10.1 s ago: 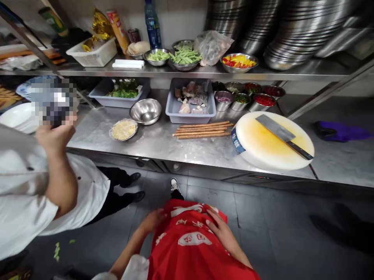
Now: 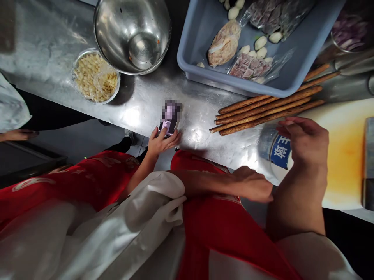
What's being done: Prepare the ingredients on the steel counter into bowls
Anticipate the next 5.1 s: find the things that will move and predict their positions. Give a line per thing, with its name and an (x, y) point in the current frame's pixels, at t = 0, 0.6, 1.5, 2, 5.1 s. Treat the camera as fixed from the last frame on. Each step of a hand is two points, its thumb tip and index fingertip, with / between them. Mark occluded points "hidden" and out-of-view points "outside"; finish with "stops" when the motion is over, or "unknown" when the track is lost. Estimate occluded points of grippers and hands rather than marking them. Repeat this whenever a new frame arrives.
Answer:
left hand: (165, 132)/(175, 131) (156, 127)/(167, 124) (156, 127)/(165, 128) (156, 126)/(166, 127) (174, 133)/(181, 133)
right hand: (284, 123)/(284, 119) (263, 129)/(262, 125) (258, 133)/(256, 130) (253, 137)/(251, 134) (246, 139)/(239, 138)

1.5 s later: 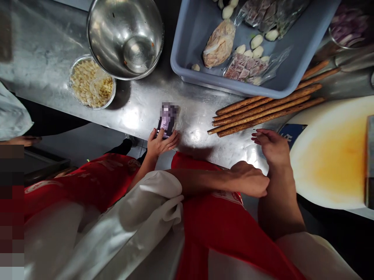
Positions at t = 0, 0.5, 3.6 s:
left hand: (154, 130)/(164, 131) (154, 129)/(164, 130) (172, 137)/(179, 137)
right hand: (257, 134)/(255, 131) (252, 138)/(250, 135) (245, 140)/(238, 139)

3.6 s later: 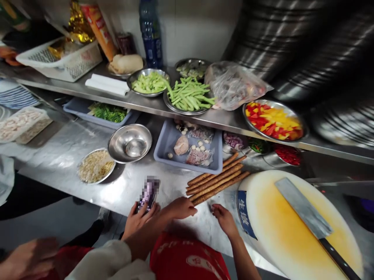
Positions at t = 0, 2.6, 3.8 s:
left hand: (153, 207)/(160, 207) (167, 99)/(160, 102) unknown
right hand: (214, 208)/(211, 209) (205, 221)/(201, 223) (209, 202)/(203, 202)

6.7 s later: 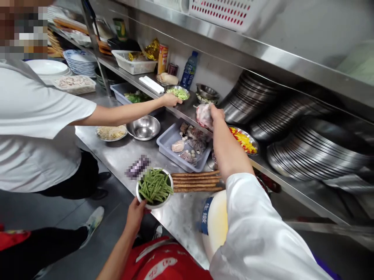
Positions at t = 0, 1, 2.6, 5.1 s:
steel bowl of green beans: (155, 187) (152, 197) hidden hidden
left hand: (148, 199)/(147, 198) (144, 210)/(142, 208) unknown
right hand: (206, 103)/(214, 108) (220, 105)/(216, 112) unknown

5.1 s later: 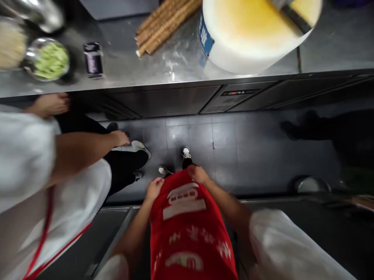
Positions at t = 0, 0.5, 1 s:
left hand: (162, 179)/(163, 181) (169, 139)/(168, 139) (208, 157)/(206, 156)

